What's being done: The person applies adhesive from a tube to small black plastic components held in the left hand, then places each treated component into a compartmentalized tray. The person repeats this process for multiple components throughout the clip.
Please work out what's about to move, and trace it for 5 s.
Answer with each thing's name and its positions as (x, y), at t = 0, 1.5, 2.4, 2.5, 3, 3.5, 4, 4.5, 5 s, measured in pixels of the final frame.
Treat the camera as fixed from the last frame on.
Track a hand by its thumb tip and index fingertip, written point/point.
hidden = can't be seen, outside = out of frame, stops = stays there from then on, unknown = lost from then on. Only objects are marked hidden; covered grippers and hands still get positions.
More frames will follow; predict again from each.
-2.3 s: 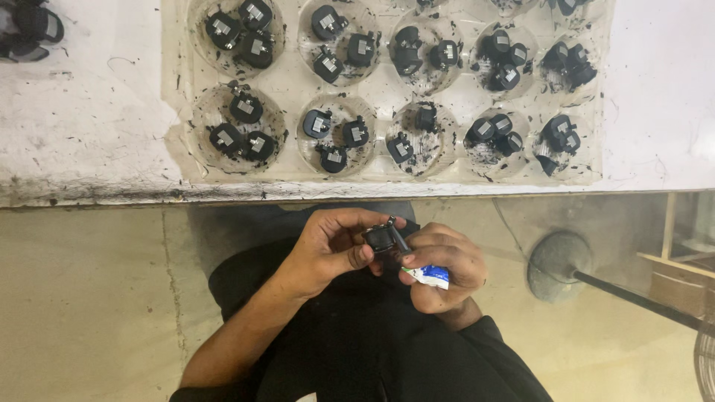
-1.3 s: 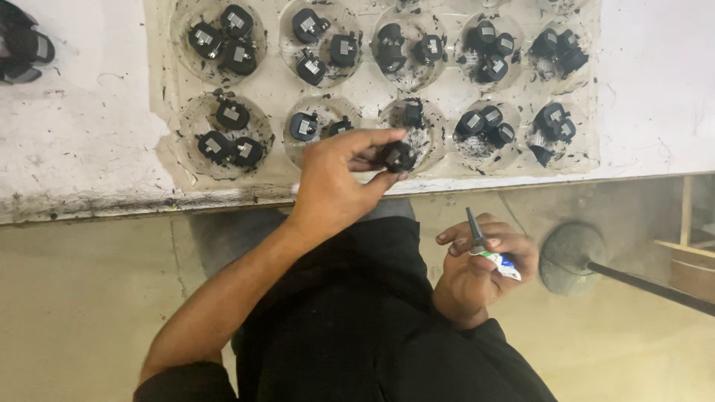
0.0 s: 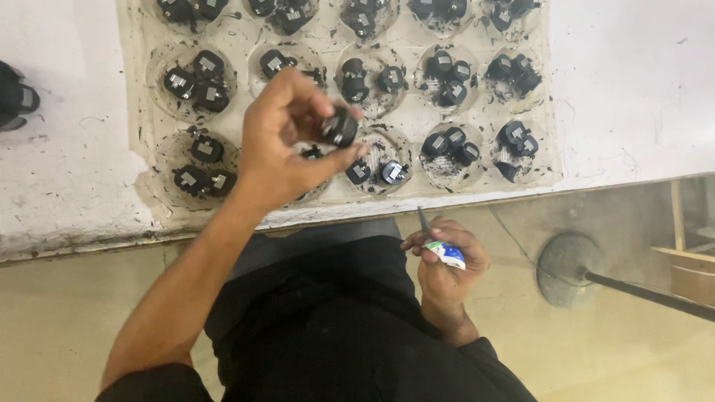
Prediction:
blue and white adhesive tube with black nozzle: (444, 250) (357, 303) (361, 297) (367, 300) (359, 309) (357, 314) (422, 293) (446, 295) (454, 298)
small black plastic component: (340, 127) (296, 262) (299, 269) (308, 272) (309, 283) (308, 281) (325, 214) (347, 183) (365, 158)
left hand: (362, 150)/(333, 118) (314, 275)/(319, 234) (314, 284)/(319, 248) (314, 284)/(328, 249) (307, 294)/(328, 265) (297, 289)/(330, 269) (333, 230)/(329, 195) (356, 145)/(360, 144) (350, 148)/(366, 146)
right hand: (427, 252)/(436, 232) (327, 304)/(342, 296) (337, 294)/(349, 286) (345, 302)/(357, 287) (342, 301)/(347, 298) (338, 305)/(344, 304) (408, 296)/(417, 276) (434, 296)/(440, 279) (446, 301)/(451, 282)

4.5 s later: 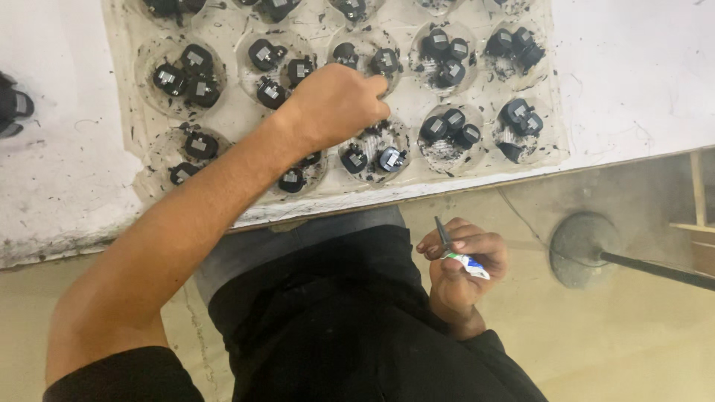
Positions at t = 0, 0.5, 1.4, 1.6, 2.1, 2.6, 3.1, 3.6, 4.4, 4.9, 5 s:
blue and white adhesive tube with black nozzle: (464, 261) (472, 263) (505, 267) (495, 264) (407, 281) (394, 278) (394, 281) (400, 285) (397, 283) (389, 274) (399, 271)
small black plastic component: (356, 155) (372, 130) stops
small black plastic component: (466, 135) (466, 135) (486, 144) (454, 165) (342, 233) (340, 241) (340, 239) (348, 248) (346, 255) (342, 246) (341, 235)
left hand: (362, 117)/(367, 115) (356, 121)/(372, 117) (479, 152)/(486, 133) (449, 189)/(452, 151) (345, 248)/(337, 214) (341, 258)/(343, 220) (345, 256)/(345, 218) (347, 267)/(357, 227) (335, 270)/(361, 242) (327, 254)/(354, 237) (334, 250)/(346, 218)
right hand: (451, 262)/(456, 246) (464, 266)/(468, 248) (506, 282)/(497, 253) (487, 268)/(488, 247) (389, 282)/(397, 269) (372, 276)/(379, 273) (370, 279)/(379, 277) (387, 285)/(387, 273) (387, 275)/(375, 275) (381, 266)/(371, 268) (381, 265)/(381, 263)

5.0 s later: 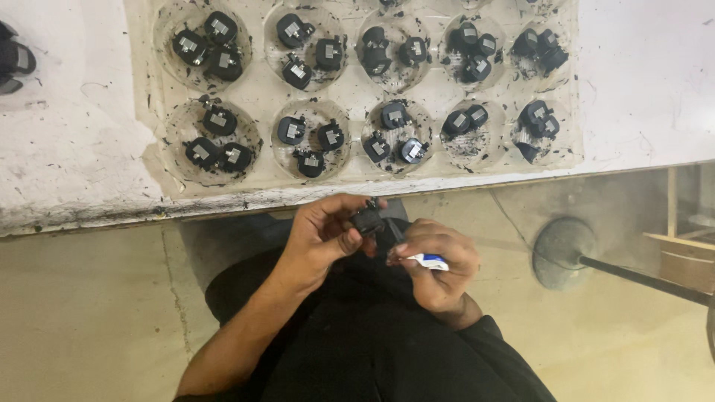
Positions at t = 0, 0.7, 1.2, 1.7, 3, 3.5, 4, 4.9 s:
blue and white adhesive tube with black nozzle: (425, 259) (543, 262) (536, 253) (509, 242) (422, 278) (422, 279) (436, 273) (431, 276)
small black plastic component: (366, 220) (472, 153) stops
small black plastic component: (457, 123) (458, 126) (459, 128) (461, 136) (375, 229) (374, 225) (374, 231) (382, 249)
left hand: (361, 235)/(371, 203) (455, 154)/(479, 145) (449, 141)/(447, 118) (452, 155)/(454, 130) (377, 249)/(383, 206) (376, 244)/(382, 202) (383, 252)/(382, 211) (374, 271)/(386, 236)
right hand: (406, 252)/(407, 250) (541, 262)/(538, 248) (527, 250)/(545, 237) (501, 246)/(499, 227) (409, 266)/(405, 271) (414, 270)/(406, 270) (421, 270)/(423, 259) (416, 269)/(408, 268)

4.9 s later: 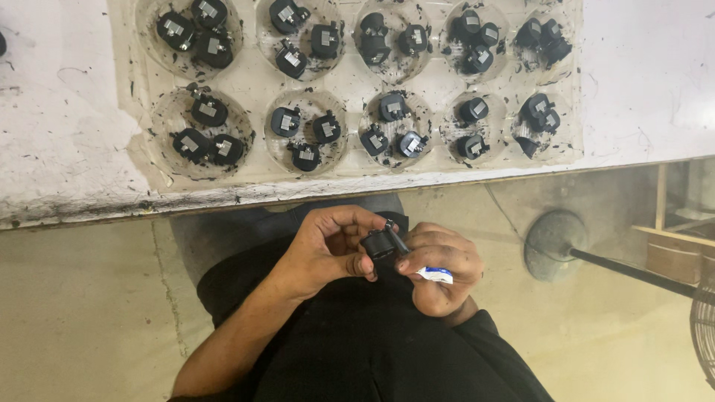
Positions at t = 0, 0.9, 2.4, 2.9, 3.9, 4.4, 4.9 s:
blue and white adhesive tube with black nozzle: (429, 271) (444, 256) (518, 239) (439, 258) (412, 269) (408, 274) (429, 269)
small black plastic component: (379, 243) (370, 218) hidden (450, 128) stops
small black plastic component: (474, 109) (474, 109) (509, 114) (377, 215) (354, 225) (350, 222) (364, 233)
left hand: (371, 266)/(384, 230) (364, 237)/(369, 200) (496, 132)/(506, 97) (374, 230)/(377, 194) (356, 240)/(363, 204) (353, 241)/(357, 201) (354, 249)/(370, 216)
right hand: (413, 264)/(406, 263) (427, 254)/(423, 252) (514, 242)/(513, 223) (430, 257)/(423, 250) (391, 266)/(390, 268) (389, 265)/(387, 270) (414, 272)/(411, 263)

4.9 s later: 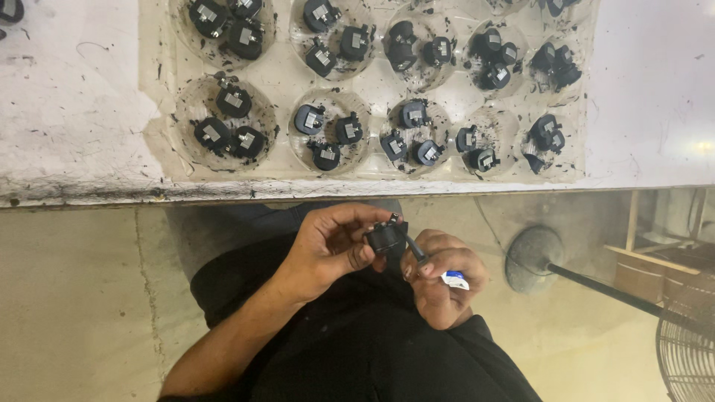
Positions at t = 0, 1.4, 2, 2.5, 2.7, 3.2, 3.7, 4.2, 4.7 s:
blue and white adhesive tube with black nozzle: (447, 276) (425, 262) (502, 270) (505, 257) (502, 249) (468, 238) (454, 238) (419, 262) (413, 260)
small black plastic component: (384, 237) (374, 230) (499, 120) (488, 131) (491, 125) stops
small black plastic component: (438, 50) (438, 50) (438, 50) (438, 50) (430, 67) (405, 118) (371, 186) (358, 216) (361, 220)
left hand: (373, 252)/(388, 220) (361, 241)/(375, 210) (484, 106)/(505, 110) (465, 122)/(496, 131) (508, 57)/(526, 46) (434, 46)/(440, 43) (393, 202)/(388, 168) (353, 235)/(362, 194) (356, 238)/(366, 195)
right hand: (432, 278)/(428, 269) (418, 260)/(411, 257) (493, 269)/(491, 258) (496, 255)/(492, 247) (493, 246)/(491, 238) (460, 234)/(459, 227) (442, 231)/(441, 221) (404, 260)/(401, 258) (399, 256)/(393, 258)

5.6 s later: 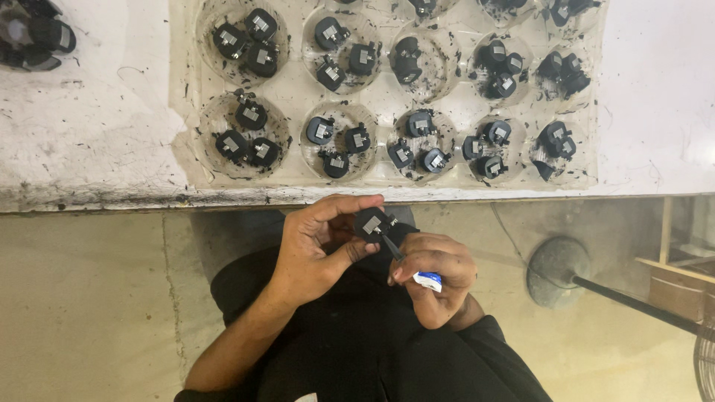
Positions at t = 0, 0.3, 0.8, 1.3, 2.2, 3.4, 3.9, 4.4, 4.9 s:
blue and white adhesive tube with black nozzle: (422, 277) (419, 277) (434, 273) (422, 275) (415, 265) (460, 249) (452, 246) (442, 252) (414, 272)
small black plastic component: (371, 224) (370, 223) (375, 235) (375, 244) (368, 232) (437, 83) stops
small black plastic component: (407, 48) (407, 48) (407, 48) (407, 48) (407, 48) hidden hidden (368, 187) (365, 233)
left hand: (374, 245)/(377, 202) (375, 243)/(376, 201) (366, 251)/(377, 219) (364, 256)/(380, 229) (357, 238)/(373, 218) (413, 73)/(437, 55) (390, 54)/(419, 36) (381, 207)/(378, 156) (355, 250)/(367, 213)
right hand: (413, 270)/(402, 271) (409, 268)/(400, 271) (422, 267)/(414, 260) (412, 267)/(401, 269) (408, 260)/(397, 258) (451, 240)/(445, 238) (443, 240)/(438, 237) (433, 251)/(422, 246) (406, 267)/(393, 270)

